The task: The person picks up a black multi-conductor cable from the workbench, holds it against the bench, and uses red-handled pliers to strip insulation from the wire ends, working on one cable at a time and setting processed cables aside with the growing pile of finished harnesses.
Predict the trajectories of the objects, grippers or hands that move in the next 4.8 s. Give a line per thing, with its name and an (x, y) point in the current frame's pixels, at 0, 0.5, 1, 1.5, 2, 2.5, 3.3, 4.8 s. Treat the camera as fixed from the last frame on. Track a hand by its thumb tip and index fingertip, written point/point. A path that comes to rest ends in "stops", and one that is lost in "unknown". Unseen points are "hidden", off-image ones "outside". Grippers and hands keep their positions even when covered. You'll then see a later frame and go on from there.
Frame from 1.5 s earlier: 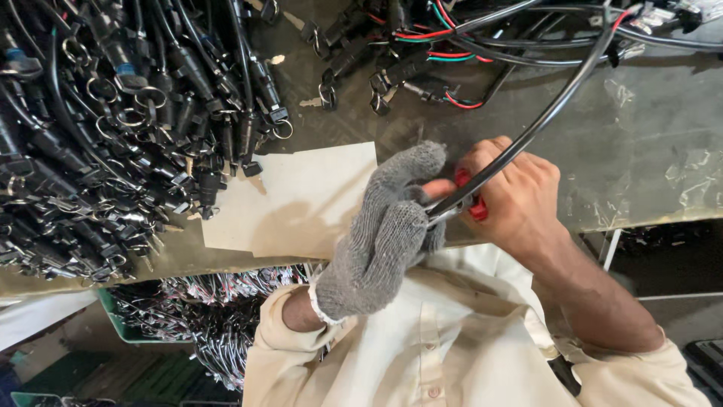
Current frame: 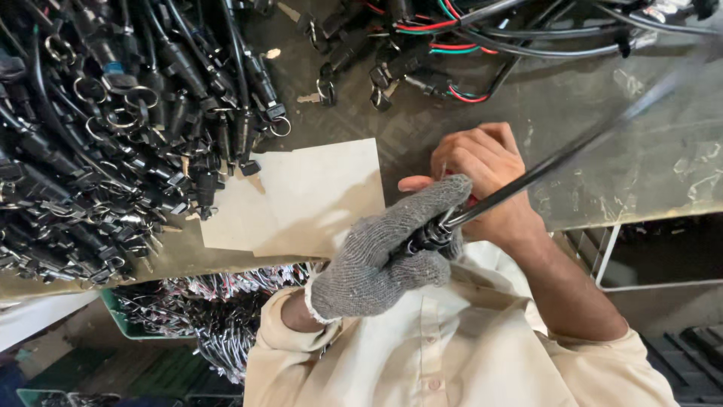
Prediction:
red and yellow pliers: (461, 194) (462, 152) (477, 148) stops
black ignition switch cable: (537, 172) (220, 163) hidden hidden hidden hidden hidden hidden
black ignition switch cable: hidden hidden (499, 114) (539, 124) (392, 209) (529, 290) (332, 142) (337, 124)
left hand: (444, 259)/(453, 184) (270, 156)/(238, 120) (416, 167)/(384, 82) (431, 197)/(446, 172) (300, 204)/(335, 182) (523, 294)/(530, 278) (431, 173)/(420, 142) (449, 222)/(459, 175)
right hand: (412, 192)/(453, 180) (430, 173)/(466, 121) (533, 104)/(518, 91) (526, 147)/(475, 172) (409, 230)/(413, 210) outside/(624, 268) (452, 192)/(445, 159) (454, 209)/(429, 196)

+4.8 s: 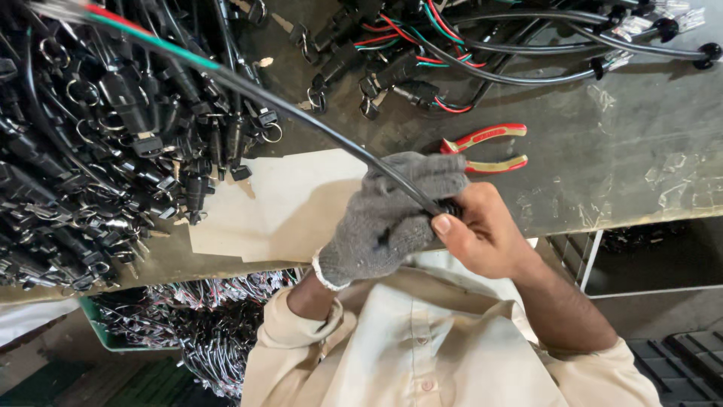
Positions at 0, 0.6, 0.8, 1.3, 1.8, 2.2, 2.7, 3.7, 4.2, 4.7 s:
red and yellow pliers: (465, 153) (465, 153) (465, 153) (489, 154) (457, 201) (450, 198) (454, 204) (437, 176) (475, 159) (475, 159)
black ignition switch cable: (328, 132) (366, 114) (410, 91) (473, 99) (529, 152) (470, 104) (492, 120) (469, 94) (228, 29) (228, 29)
black ignition switch cable: hidden hidden hidden hidden hidden hidden hidden hidden (514, 33) (517, 172)
left hand: (435, 228)/(444, 183) (435, 226)/(439, 214) (430, 201)/(437, 163) (406, 204)/(411, 175) (410, 231)/(414, 165) (430, 229)/(402, 154) (406, 213)/(403, 169) (391, 203)/(366, 142) (350, 142)/(288, 71) (467, 237)/(480, 215)
right hand: (440, 216)/(416, 203) (438, 225)/(421, 187) (442, 206)/(455, 157) (475, 183)/(491, 136) (419, 188)/(462, 179) (442, 211)/(450, 171) (443, 208)/(460, 189) (422, 187)/(450, 152) (503, 66)/(498, 52) (562, 153)/(529, 135)

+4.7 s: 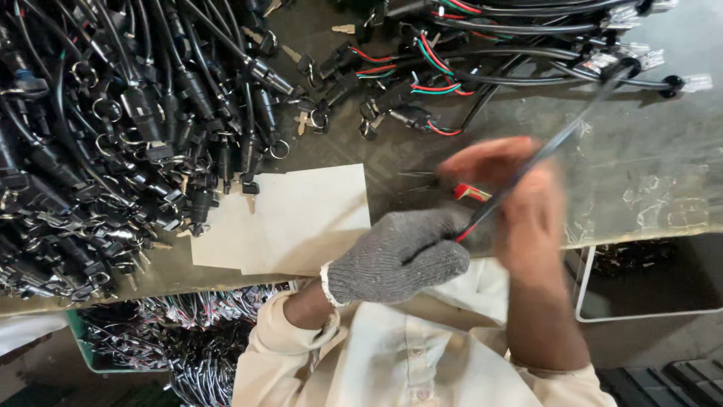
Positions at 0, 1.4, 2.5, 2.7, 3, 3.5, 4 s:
black ignition switch cable: (503, 192) (524, 292) (342, 236) (333, 225) (319, 220) (350, 176) (355, 171)
left hand: (459, 252)/(470, 233) (477, 296)/(483, 282) (434, 234)/(427, 210) (426, 240)/(411, 207) (436, 237)/(426, 217) (439, 230)/(424, 188) (442, 253)/(450, 208)
right hand: (542, 175)/(513, 159) (702, 339)/(659, 327) (440, 224)/(457, 185) (441, 234)/(450, 189) (451, 226)/(441, 194) (445, 225)/(437, 203) (437, 238)/(407, 219)

